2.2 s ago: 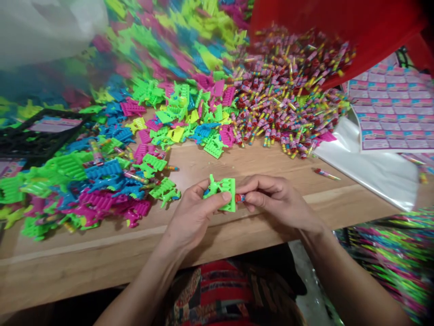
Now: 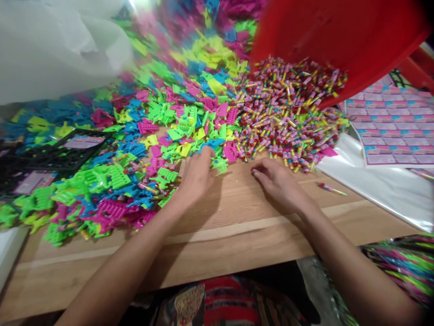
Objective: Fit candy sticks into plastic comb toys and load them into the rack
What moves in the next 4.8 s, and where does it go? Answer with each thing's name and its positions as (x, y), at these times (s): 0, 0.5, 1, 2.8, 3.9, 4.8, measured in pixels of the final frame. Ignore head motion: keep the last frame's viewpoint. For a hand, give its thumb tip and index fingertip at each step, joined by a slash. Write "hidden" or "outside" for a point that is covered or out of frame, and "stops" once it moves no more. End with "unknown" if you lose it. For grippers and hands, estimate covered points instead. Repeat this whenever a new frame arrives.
green plastic comb toy: (219, 163) (221, 176) (223, 181) (171, 197) stops
pink plastic comb toy: (231, 151) (231, 151) (231, 151) (231, 151) (231, 151) (227, 163)
wrapped candy stick: (254, 171) (237, 183) (239, 185) hidden hidden hidden
left hand: (215, 170)/(215, 157) (235, 179)/(225, 171) (236, 183)/(228, 180) (176, 269)/(201, 239) (221, 157)/(227, 155) (235, 164)/(226, 162)
right hand: (254, 172)/(251, 172) (237, 187)/(232, 181) (237, 190)/(237, 182) (255, 187)/(250, 186) (257, 154)/(251, 151) (263, 192)/(256, 197)

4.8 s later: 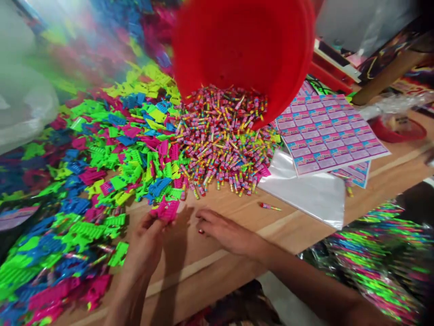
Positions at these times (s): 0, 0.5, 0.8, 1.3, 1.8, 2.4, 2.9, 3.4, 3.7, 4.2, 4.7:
pink plastic comb toy: (167, 211) (170, 242) (150, 257) (145, 265) (51, 278) (39, 275) stops
blue plastic comb toy: hidden (159, 188) (159, 188) (159, 188) (159, 188) (162, 186) (156, 200) (146, 231) (145, 234) (148, 238) (151, 239)
wrapped candy stick: (201, 230) (182, 246) (162, 257) (152, 268) hidden hidden hidden hidden hidden hidden hidden
wrapped candy stick: hidden hidden hidden hidden hidden hidden (178, 207) (156, 240) (160, 233) (154, 241) (155, 245)
left hand: (170, 216)/(165, 212) (177, 255)/(167, 244) (152, 270)/(150, 253) (142, 272)/(144, 262) (74, 278)/(62, 261) (155, 184)/(151, 185) (157, 213)/(155, 216) (140, 238)/(140, 218) (137, 240)/(140, 231) (140, 249)/(146, 237) (148, 244)/(149, 241)
right hand: (204, 231)/(198, 237) (183, 249)/(176, 248) (164, 261)/(156, 258) (150, 273)/(152, 266) (171, 234)/(164, 229) (196, 210)/(193, 209) (177, 211)/(175, 205) (157, 241)/(147, 239) (156, 239)/(156, 232) (151, 246)/(154, 239) (152, 245)/(156, 246)

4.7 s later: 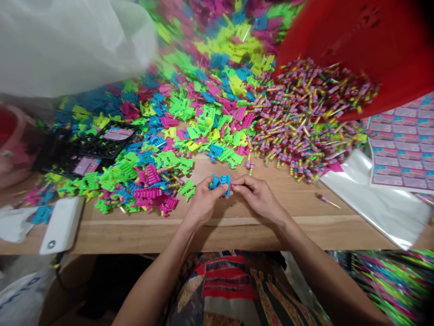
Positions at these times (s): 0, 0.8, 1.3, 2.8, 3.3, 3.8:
blue plastic comb toy: (216, 151) (216, 151) (216, 151) (216, 151) (222, 156) (229, 160)
left hand: (232, 184)/(225, 184) (228, 187)/(221, 189) (227, 185)/(220, 186) (182, 148)/(179, 141) unknown
right hand: (233, 186)/(230, 189) (231, 189)/(226, 192) (232, 187)/(227, 188) (250, 168)/(243, 165) unknown

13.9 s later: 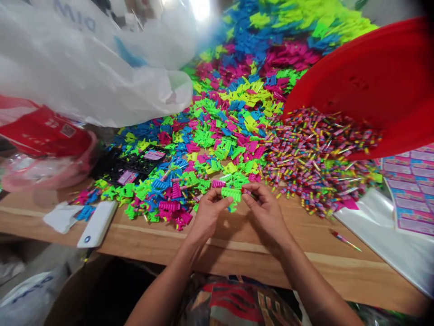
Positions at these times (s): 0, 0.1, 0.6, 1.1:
wrapped candy stick: (245, 191) (242, 194) (236, 197) (239, 203)
right hand: (243, 195)/(242, 189) (240, 198)/(238, 192) (239, 197)/(233, 193) (239, 202)/(236, 203)

